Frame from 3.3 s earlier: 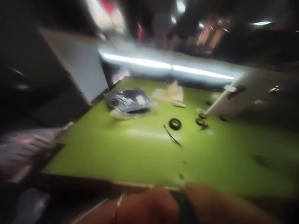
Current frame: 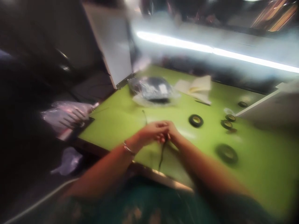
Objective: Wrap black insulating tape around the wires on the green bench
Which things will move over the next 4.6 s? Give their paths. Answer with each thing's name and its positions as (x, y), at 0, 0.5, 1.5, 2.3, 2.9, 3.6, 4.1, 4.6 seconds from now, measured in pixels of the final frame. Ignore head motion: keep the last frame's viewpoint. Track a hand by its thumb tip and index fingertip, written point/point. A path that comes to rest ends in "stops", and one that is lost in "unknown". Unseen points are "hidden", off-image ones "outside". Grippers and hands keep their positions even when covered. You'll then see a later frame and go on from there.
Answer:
black taped wire bundle: (145, 118) (154, 121) stops
black taped wire bundle: (162, 151) (179, 130) (181, 129) (183, 129) (183, 129) (181, 133) (161, 118) (158, 120)
left hand: (173, 129)/(170, 133) (178, 110)/(177, 116) (183, 119)/(179, 127) (182, 122)/(181, 124) (183, 121)/(181, 125) (182, 124)/(181, 128) (164, 121)/(162, 122) (157, 127)/(158, 124)
right hand: (155, 125)/(157, 129) (176, 131)/(172, 132) (183, 133)/(180, 138) (184, 130)/(180, 133) (184, 127)/(181, 135) (181, 130)/(179, 136) (182, 129)/(179, 132) (179, 131)/(178, 134)

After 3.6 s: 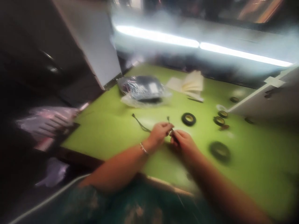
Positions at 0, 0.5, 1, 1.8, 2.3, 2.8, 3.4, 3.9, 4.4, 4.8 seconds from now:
black taped wire bundle: (173, 134) (152, 119) (149, 122) (142, 113) (176, 123) (204, 120) (216, 124) (214, 123) (209, 122) (209, 122)
thin black wires with connector: hidden hidden hidden hidden hidden hidden (157, 107) (169, 111) (171, 124) (172, 128)
left hand: (173, 124)/(173, 129) (155, 122)/(153, 123) (149, 129)/(150, 126) (144, 118)/(147, 115) (173, 120)/(174, 117) (149, 104)/(151, 103) (154, 107)/(157, 107) (169, 112)/(168, 115) (168, 121)/(171, 118) (165, 127)/(165, 131)
right hand: (172, 131)/(170, 137) (174, 130)/(172, 132) (172, 131)/(171, 134) (171, 132)/(170, 135) (177, 129)/(176, 130) (207, 124)/(204, 126) (216, 127)/(215, 129) (191, 118)/(188, 115) (187, 116)/(185, 117) (185, 120)/(185, 118)

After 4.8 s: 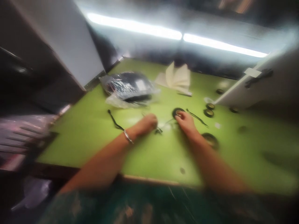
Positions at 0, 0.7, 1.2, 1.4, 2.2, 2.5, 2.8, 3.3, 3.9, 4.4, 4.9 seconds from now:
black tape roll: (210, 141) (210, 141) (210, 141) (210, 141) (210, 141) (210, 141) (210, 141) (197, 130) (169, 129) (170, 129) (164, 134)
thin black wires with connector: (164, 126) (163, 125) (164, 126) (164, 125) (164, 120) (165, 125) (160, 119) (166, 122) (159, 119) (162, 124) (164, 122)
thin black wires with connector: hidden hidden hidden hidden (142, 109) (137, 122) stops
left hand: (156, 126)/(157, 129) (162, 126)/(162, 126) (163, 121)/(164, 117) (165, 121)/(163, 123) (144, 106)/(144, 99) (166, 121)/(169, 123) (163, 118)/(163, 122) (171, 125)/(171, 123) (163, 121)/(163, 125) (163, 124)/(166, 125) (168, 125)/(169, 126)
right hand: (176, 116)/(176, 114) (164, 125)/(163, 127) (163, 122)/(165, 126) (162, 124)/(163, 123) (174, 114)/(176, 116) (165, 119)/(165, 123) (198, 124)/(198, 125) (192, 132)/(194, 129) (163, 134)/(166, 130) (164, 132)/(167, 129) (168, 130)/(167, 128)

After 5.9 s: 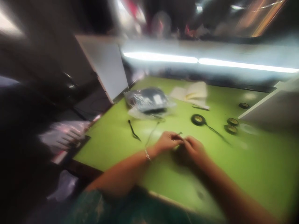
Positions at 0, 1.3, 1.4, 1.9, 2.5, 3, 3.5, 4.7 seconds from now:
black tape roll: (181, 149) (182, 155) (182, 156) (182, 156) (180, 152) (190, 151) (187, 152) (181, 152)
left hand: (183, 142)/(184, 141) (180, 142)/(179, 142) (180, 142)/(179, 142) (183, 140)/(180, 140) (180, 137)/(177, 137) (182, 135)/(181, 139) (182, 137)/(181, 142) (181, 138)/(182, 139)
right hand: (183, 140)/(183, 145) (183, 141)/(181, 143) (183, 140)/(182, 144) (183, 139)/(183, 143) (178, 141)/(177, 142) (186, 138)/(185, 142) (184, 139)/(181, 142) (181, 141)/(180, 144)

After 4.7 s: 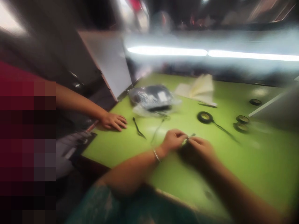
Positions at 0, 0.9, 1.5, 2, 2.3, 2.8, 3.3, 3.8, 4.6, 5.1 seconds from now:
black tape roll: (189, 151) (193, 151) (193, 150) (195, 153) (199, 149) (192, 154) (189, 154) (190, 152) (191, 156) (193, 155)
thin black wires with connector: (188, 138) (191, 137) (193, 136) (191, 137) (195, 135) (192, 135) (193, 138) (191, 135) (186, 135) (186, 135)
left hand: (188, 137)/(189, 138) (186, 137)/(192, 140) (189, 138)/(195, 137) (192, 139)/(193, 140) (192, 137)/(193, 130) (196, 140)/(193, 129) (194, 141)/(191, 130) (189, 135)/(187, 140) (192, 139)/(186, 140) (189, 136)/(185, 140)
right hand: (188, 139)/(187, 143) (191, 138)/(188, 140) (193, 136)/(191, 141) (195, 134)/(198, 145) (199, 132)/(202, 142) (196, 134)/(192, 137) (196, 135)/(193, 135) (192, 135)/(191, 140) (193, 139)/(195, 147) (192, 137)/(193, 144)

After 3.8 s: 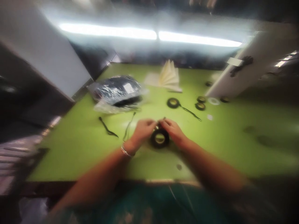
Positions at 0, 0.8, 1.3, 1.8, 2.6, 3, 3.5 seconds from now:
right hand: (159, 122)/(160, 127) (161, 125)/(164, 132) (160, 124)/(162, 130) (160, 126)/(160, 130) (161, 126)/(159, 128) (161, 126)/(160, 129) (163, 124)/(161, 126)

